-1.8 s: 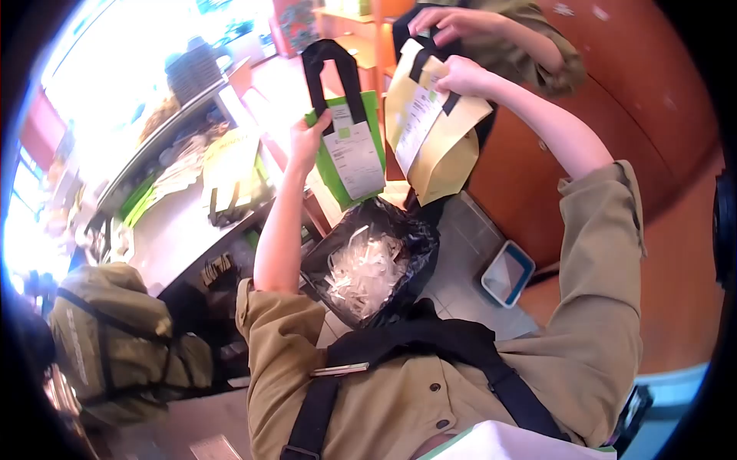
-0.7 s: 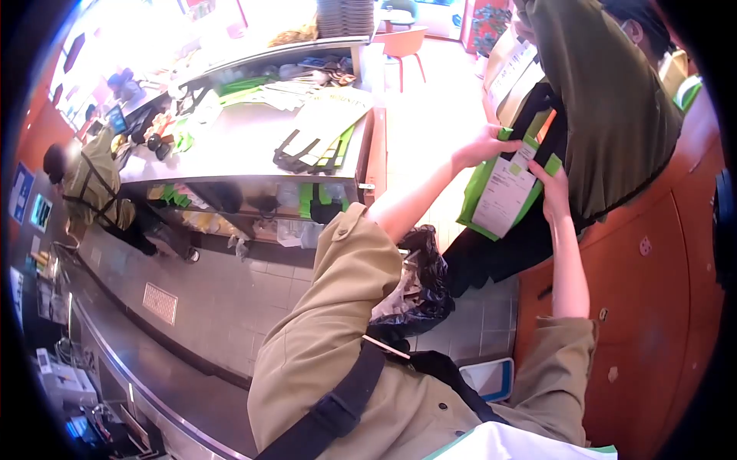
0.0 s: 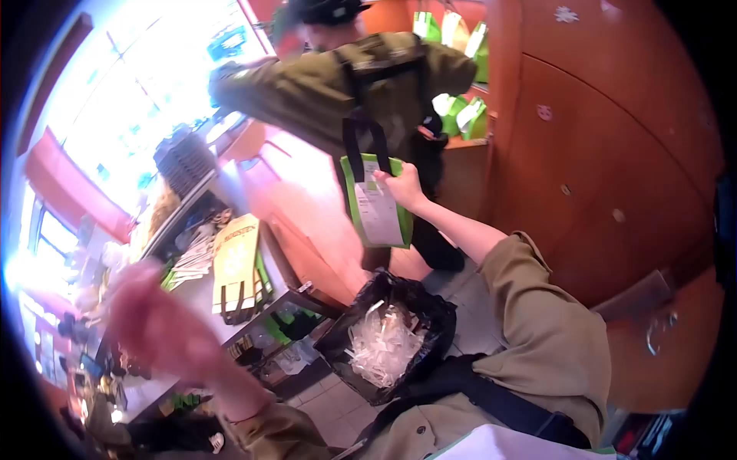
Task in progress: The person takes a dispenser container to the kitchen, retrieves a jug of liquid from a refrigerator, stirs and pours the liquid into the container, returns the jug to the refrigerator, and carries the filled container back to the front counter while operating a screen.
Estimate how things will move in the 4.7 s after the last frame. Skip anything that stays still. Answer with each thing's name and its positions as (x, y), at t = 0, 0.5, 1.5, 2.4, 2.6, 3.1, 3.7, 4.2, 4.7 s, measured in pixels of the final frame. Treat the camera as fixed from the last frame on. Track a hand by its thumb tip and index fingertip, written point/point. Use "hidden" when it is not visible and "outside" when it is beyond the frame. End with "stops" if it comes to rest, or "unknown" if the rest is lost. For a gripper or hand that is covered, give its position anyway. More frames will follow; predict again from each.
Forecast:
green takeaway bag with receipt: (378, 201) (472, 152) (416, 39) (389, 77) (395, 86) (418, 101) (411, 85) (416, 82) hidden
wooden swing gate: (463, 178) (463, 178) (444, 182) (444, 185) (444, 184) (439, 184) (440, 185) (428, 176) hidden
left hand: (167, 337)/(134, 289) (499, 219)/(519, 175) (427, 139)/(425, 141) (411, 138)/(410, 138) (411, 139)/(410, 138) (411, 139)/(410, 139) (411, 139)/(411, 139) (415, 160)/(412, 160) (478, 347)/(477, 347)
right hand: (378, 173)/(379, 167) (472, 134)/(470, 132) (416, 26)/(417, 26) (389, 70)/(390, 72) (399, 83)/(399, 83) (421, 87)/(426, 90) (416, 91)/(420, 90) (382, 95)/(380, 93) (517, 77)/(479, 43)

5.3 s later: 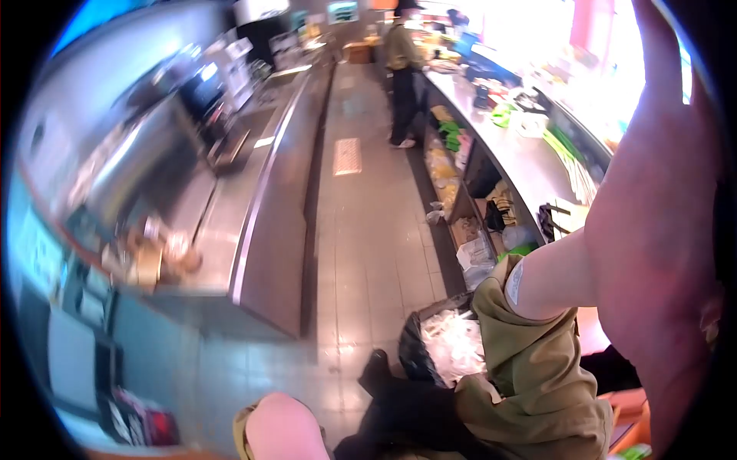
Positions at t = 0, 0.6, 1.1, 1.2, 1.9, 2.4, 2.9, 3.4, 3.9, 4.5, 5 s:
left hand: outside (300, 58)/(302, 46) (348, 17)/(352, 10) (362, 18)/(365, 12) (374, 114)/(374, 118) (407, 41)/(413, 41) (413, 41)/(418, 41) (418, 41)/(421, 39) stops

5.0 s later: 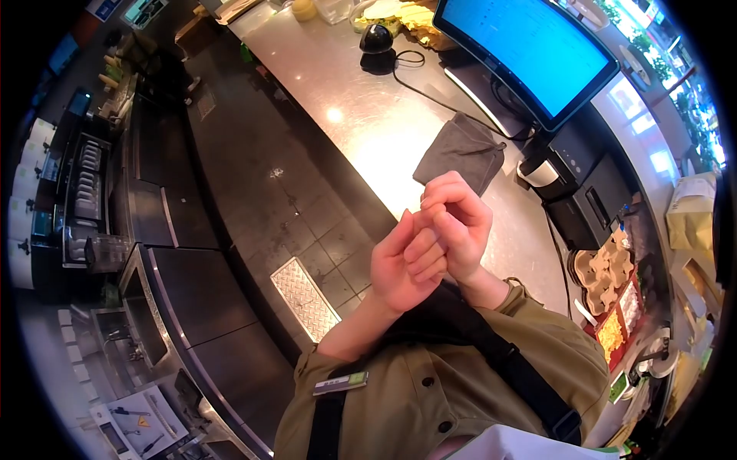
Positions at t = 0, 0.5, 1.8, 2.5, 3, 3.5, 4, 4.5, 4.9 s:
left hand: (402, 210)/(433, 212) (405, 211)/(429, 221) (195, 170)/(196, 171) (188, 106)/(192, 100) (179, 90)/(183, 82) (207, 57)/(207, 53) (227, 59)/(228, 58) (218, 70)/(215, 71) (219, 96)/(214, 100)
right hand: (435, 211)/(428, 204) (439, 219)/(430, 212) (193, 155)/(195, 161) (190, 94)/(189, 101) (181, 79)/(180, 85) (207, 50)/(206, 55) (225, 56)/(227, 53) (220, 61)/(220, 66) (220, 90)/(221, 93)

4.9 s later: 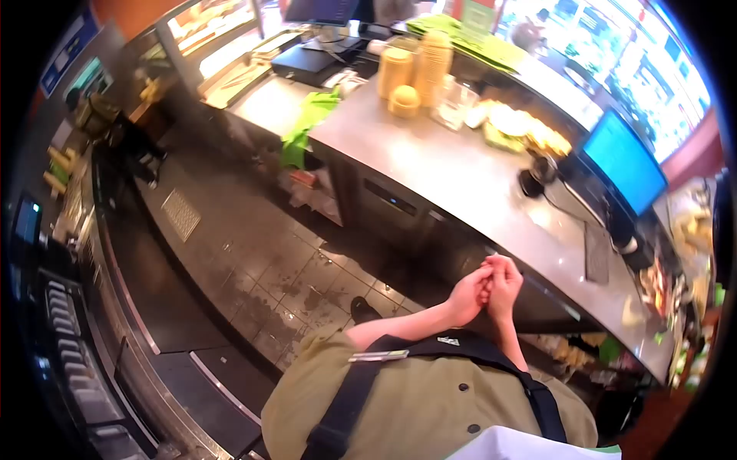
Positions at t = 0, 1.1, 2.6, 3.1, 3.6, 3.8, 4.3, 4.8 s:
slim white dispenser container: hidden hidden hidden hidden hidden (608, 390) (182, 157) (153, 83)
left hand: (491, 265)/(491, 273) outside unknown
right hand: (500, 257)/(490, 260) outside unknown

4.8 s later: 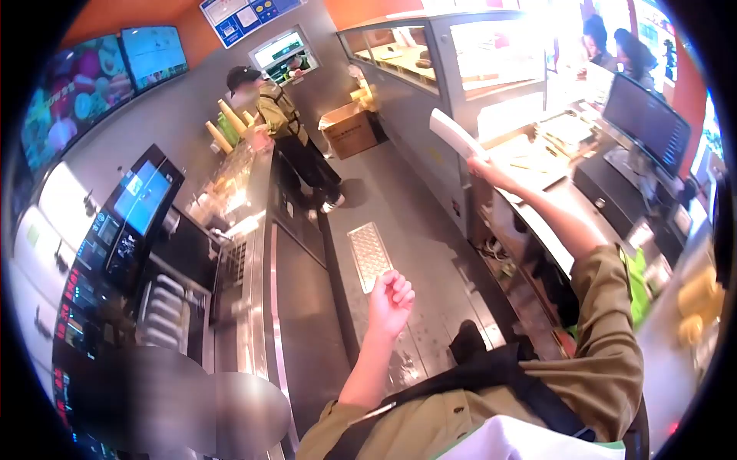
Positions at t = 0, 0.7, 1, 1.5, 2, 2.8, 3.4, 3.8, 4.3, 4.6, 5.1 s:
slim white dispenser container: (456, 135) (322, 70) (316, 67) (299, 68) (299, 72) hidden hidden hidden hidden hidden hidden
left hand: (392, 274)/(391, 284) (297, 120)/(298, 119) (316, 107)/(317, 107) (302, 99)/(304, 99) (300, 98)/(300, 98) (330, 92)/(329, 93) (308, 52)/(306, 49) (316, 55)/(316, 53) (409, 314)/(412, 317) (465, 265)/(467, 263) (613, 334)/(616, 334)
right hand: (471, 164)/(474, 175) (324, 70)/(326, 75) (317, 67)/(319, 70) (298, 67)/(298, 71) (297, 73)/(296, 75) (329, 102)/(330, 106) (332, 141)/(334, 146) (357, 180)/(359, 185) (400, 300)/(403, 306) (424, 378)/(425, 381) (592, 396)/(592, 396)

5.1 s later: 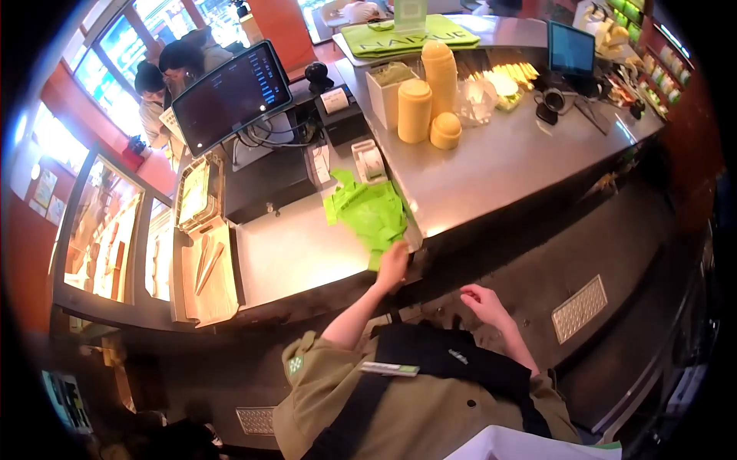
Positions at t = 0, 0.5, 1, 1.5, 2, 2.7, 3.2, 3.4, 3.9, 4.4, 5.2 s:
white paper receipt: (334, 100) (334, 100) (321, 98) (511, 215) (529, 446) (525, 454) hidden hidden hidden hidden hidden
left hand: (405, 250)/(407, 244) (339, 143)/(340, 143) (316, 111)/(315, 112) (490, 211)/(493, 209) (572, 441)/(568, 442) outside (547, 454)/(542, 458) (551, 454)/(544, 457) outside/(505, 457) outside outside
right hand: (465, 295)/(464, 290) (456, 198)/(453, 191) (433, 187)/(433, 183) (516, 230)/(517, 227) (515, 456)/(516, 452) (524, 457)/(524, 455) (523, 450)/(526, 448) outside unknown

